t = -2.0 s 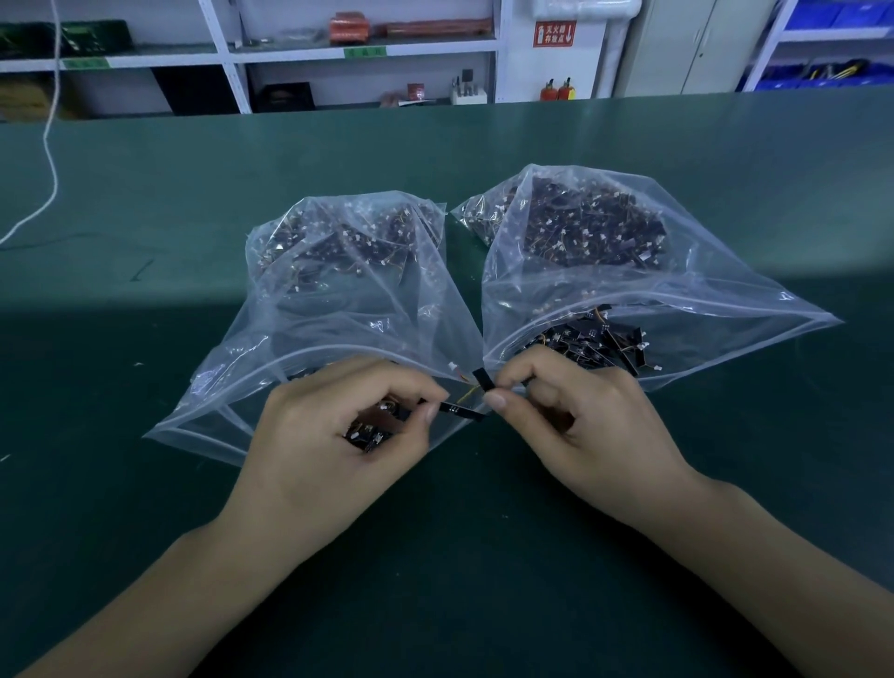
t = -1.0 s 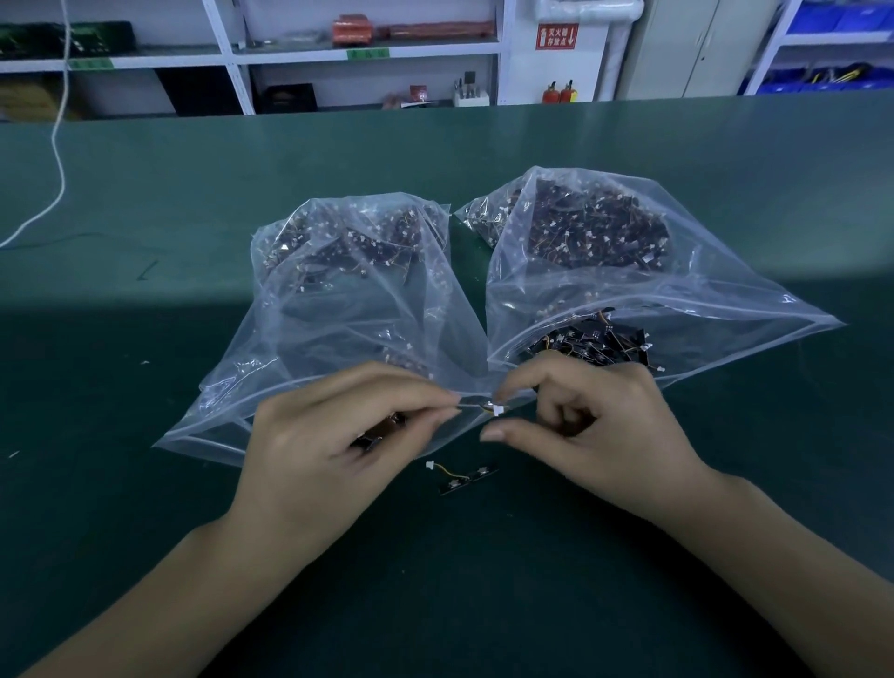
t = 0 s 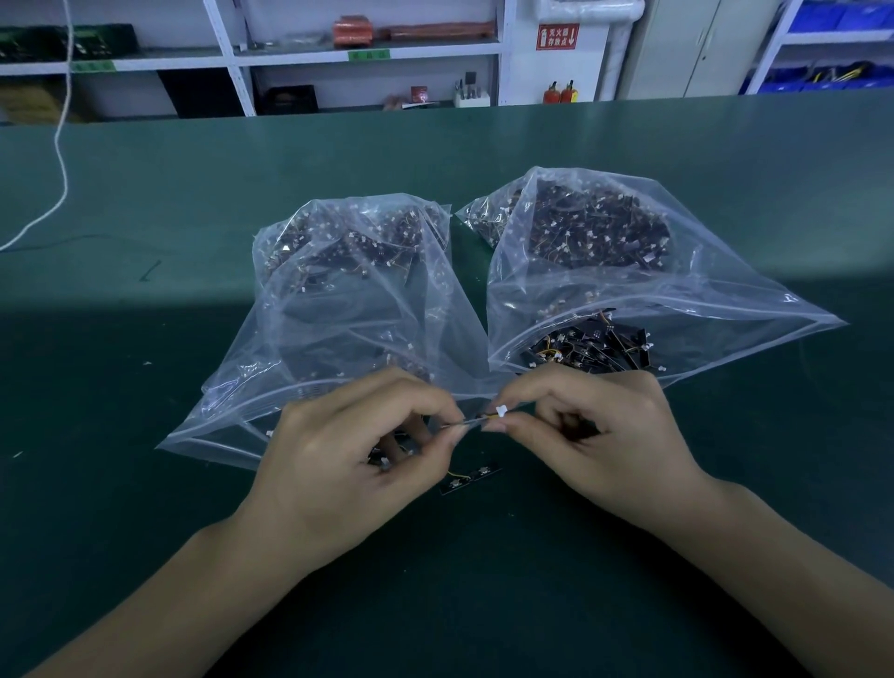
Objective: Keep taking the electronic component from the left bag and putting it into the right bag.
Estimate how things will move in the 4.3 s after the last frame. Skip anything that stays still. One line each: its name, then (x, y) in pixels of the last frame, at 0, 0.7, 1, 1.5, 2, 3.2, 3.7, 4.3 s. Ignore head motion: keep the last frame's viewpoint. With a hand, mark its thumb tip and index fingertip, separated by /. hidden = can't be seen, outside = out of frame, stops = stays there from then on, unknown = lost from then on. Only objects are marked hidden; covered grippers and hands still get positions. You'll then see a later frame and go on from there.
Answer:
black circuit strip with wire: (469, 421) (471, 422) (471, 421) (533, 369) (617, 361) hidden hidden hidden
black circuit strip with wire: (471, 478) (471, 478) (471, 478) (471, 478) (476, 477) (470, 439) (471, 423) (475, 424)
left hand: (450, 419)/(441, 420) (453, 417)/(447, 420) (454, 418)/(448, 424) (460, 428)/(419, 452) (472, 470)/(452, 453) (450, 406)/(446, 418) (456, 413)/(447, 410) (454, 410)/(437, 416)
right hand: (498, 409)/(501, 404) (501, 409)/(501, 405) (499, 412)/(500, 407) (546, 366)/(545, 366) (611, 320)/(607, 310) (495, 412)/(496, 401) stops

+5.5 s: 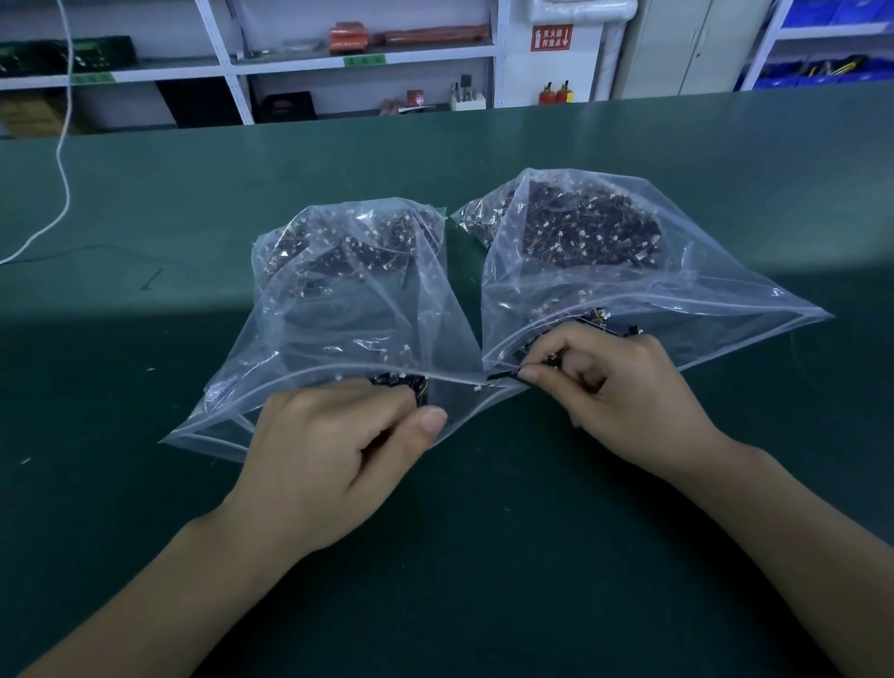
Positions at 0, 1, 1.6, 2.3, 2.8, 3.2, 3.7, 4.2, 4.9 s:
black circuit strip with wire: hidden hidden (441, 387) (465, 411) (467, 404) (468, 403) (513, 375) (600, 329) hidden
left hand: (419, 391)/(372, 449) (397, 420)/(411, 394) (413, 390)/(432, 360) (460, 419)/(454, 406) (437, 400)/(435, 397) (437, 400)/(435, 401) (416, 387)/(398, 430) (415, 380)/(385, 417) (436, 433)/(381, 434)
right hand: (530, 369)/(537, 370) (568, 337)/(562, 338) (528, 364)/(513, 356) (495, 400)/(486, 393) (499, 393)/(490, 386) (499, 392)/(489, 387) (529, 384)/(538, 393) (577, 326)/(578, 332) (574, 321)/(567, 319)

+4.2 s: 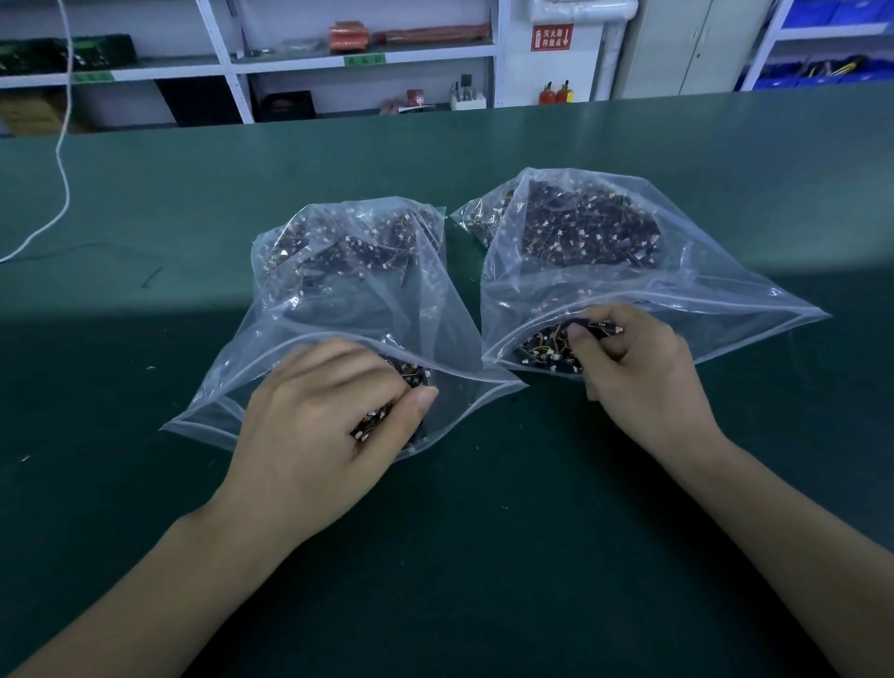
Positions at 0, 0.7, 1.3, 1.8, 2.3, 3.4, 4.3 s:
black circuit strip with wire: hidden hidden hidden (426, 399) (464, 406) (469, 406) (504, 383)
left hand: (413, 378)/(383, 415) (434, 431)/(380, 432) (391, 430)/(378, 428) (405, 377)/(391, 401) (428, 389)/(435, 387) (437, 401)/(438, 403) (439, 397)/(427, 412)
right hand: (575, 325)/(576, 331) (572, 320)/(565, 318) (578, 332)/(550, 321) (559, 359)/(534, 361) (471, 438)/(470, 393) (491, 397)/(490, 393) (520, 385)/(532, 397)

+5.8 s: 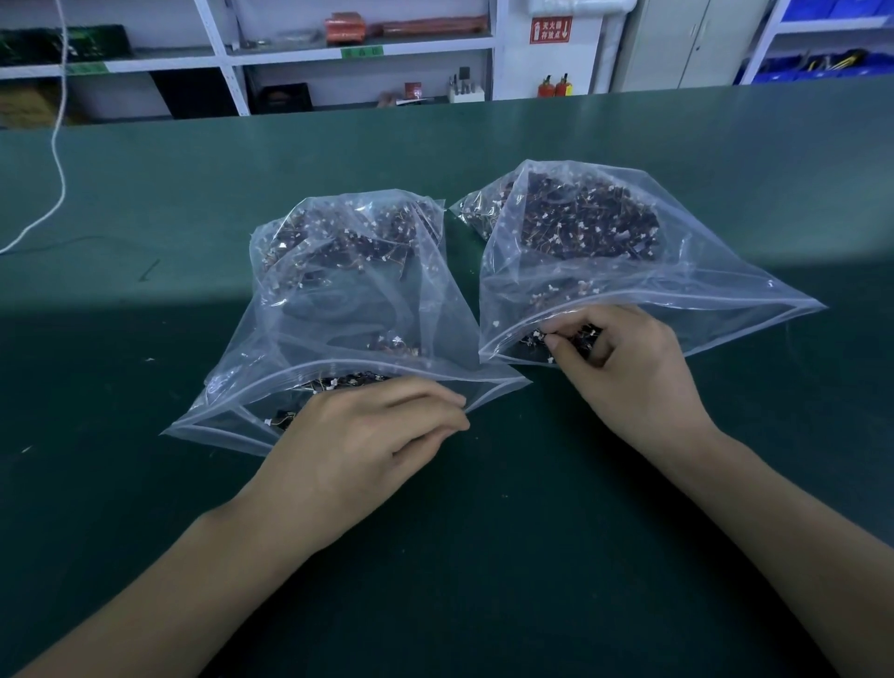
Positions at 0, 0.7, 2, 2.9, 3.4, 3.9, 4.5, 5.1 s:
black circuit strip with wire: hidden (469, 424) (469, 395) (534, 336) hidden hidden hidden hidden
left hand: (448, 423)/(462, 424) (440, 395)/(449, 397) (441, 392)/(436, 397) (413, 376)/(416, 408) (433, 395)/(434, 405) (417, 402)/(414, 382) (401, 416)/(404, 396) (418, 389)/(431, 376)
right hand: (556, 343)/(547, 335) (480, 428)/(468, 386) (493, 385)/(495, 383) (555, 331)/(555, 332) (577, 332)/(578, 332) (558, 348)/(548, 318) (550, 342)/(556, 352) (523, 356)/(526, 367)

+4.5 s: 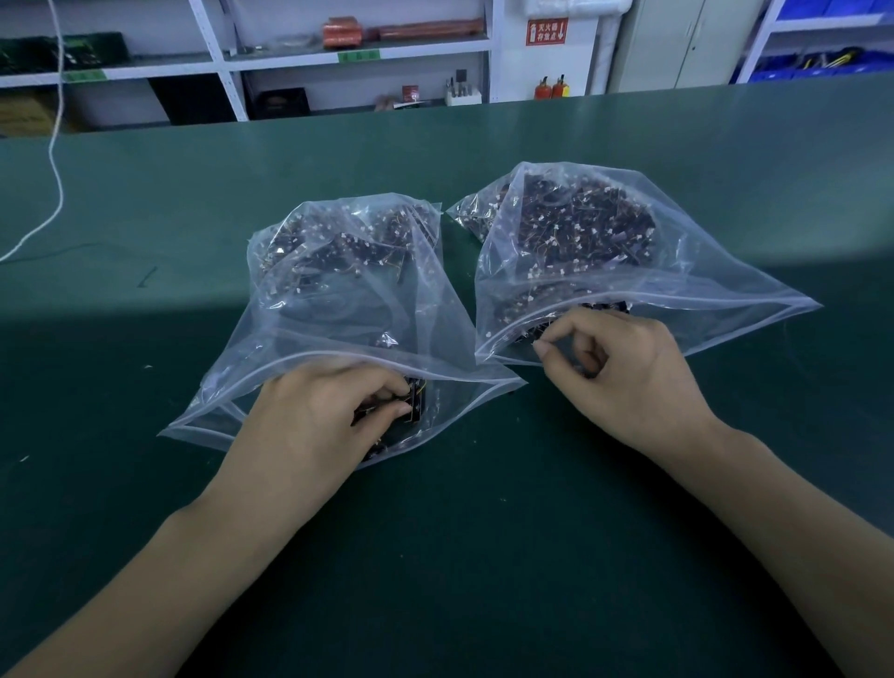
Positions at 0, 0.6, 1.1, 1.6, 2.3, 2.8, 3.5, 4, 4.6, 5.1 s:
black circuit strip with wire: hidden (434, 410) (462, 401) (462, 394) (466, 398) (482, 394) (572, 322) hidden hidden hidden
black circuit strip with wire: hidden hidden hidden hidden hidden hidden (444, 408) (442, 414) (469, 417) (470, 417)
left hand: (399, 420)/(402, 400) (415, 393)/(428, 380) (453, 408)/(439, 388) (436, 393)/(436, 396) (438, 399)/(438, 404) (440, 398)/(434, 381) (434, 404)/(423, 422) (441, 435)/(423, 432) (454, 415)/(438, 433) (450, 407)/(440, 415)
right hand: (547, 345)/(553, 355) (519, 359)/(522, 370) (485, 394)/(481, 389) (487, 389)/(483, 385) (486, 395)/(489, 398) (497, 391)/(509, 399) (564, 322)/(612, 366) (548, 338)/(609, 376) (491, 397)/(495, 396) (488, 404)/(493, 414)

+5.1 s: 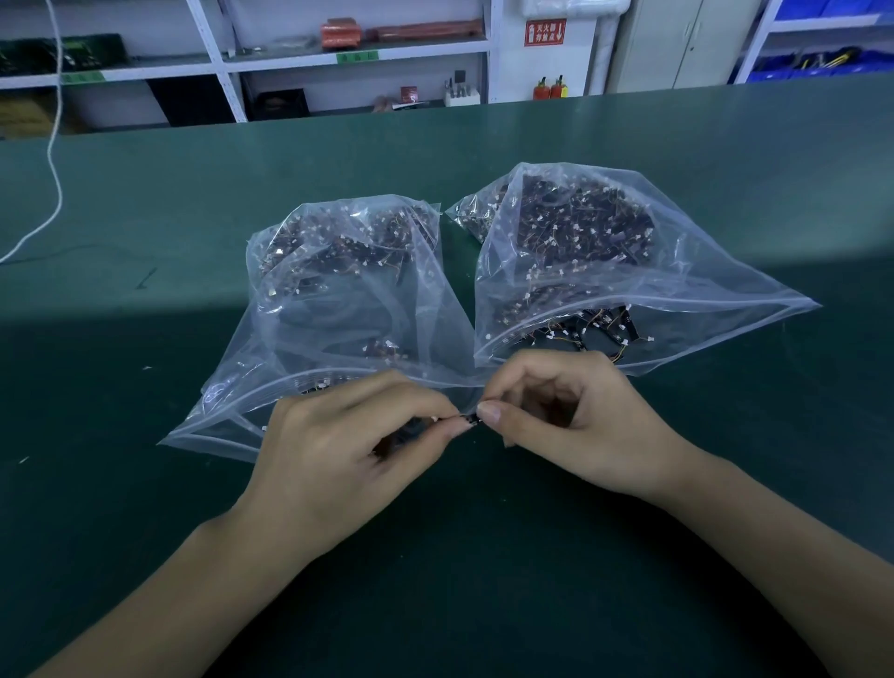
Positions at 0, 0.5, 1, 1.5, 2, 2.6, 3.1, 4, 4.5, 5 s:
black circuit strip with wire: (469, 418) (459, 403) (460, 403) (461, 404) (504, 377) hidden hidden hidden hidden hidden
black circuit strip with wire: hidden hidden hidden hidden hidden hidden (403, 393) (464, 408) stops
left hand: (449, 408)/(439, 415) (434, 400)/(439, 378) (441, 401)/(443, 378) (438, 403)/(439, 376) (445, 399)/(416, 421) (411, 413)/(417, 390) (399, 417)/(410, 385) (442, 399)/(448, 391) stops
right hand: (487, 405)/(492, 414) (485, 403)/(484, 409) (481, 408)/(484, 416) (483, 407)/(485, 414) (527, 378)/(533, 389) (582, 333)/(575, 320) (560, 334)/(556, 343) (484, 405)/(483, 390) (483, 401)/(492, 392) (487, 404)/(494, 399)

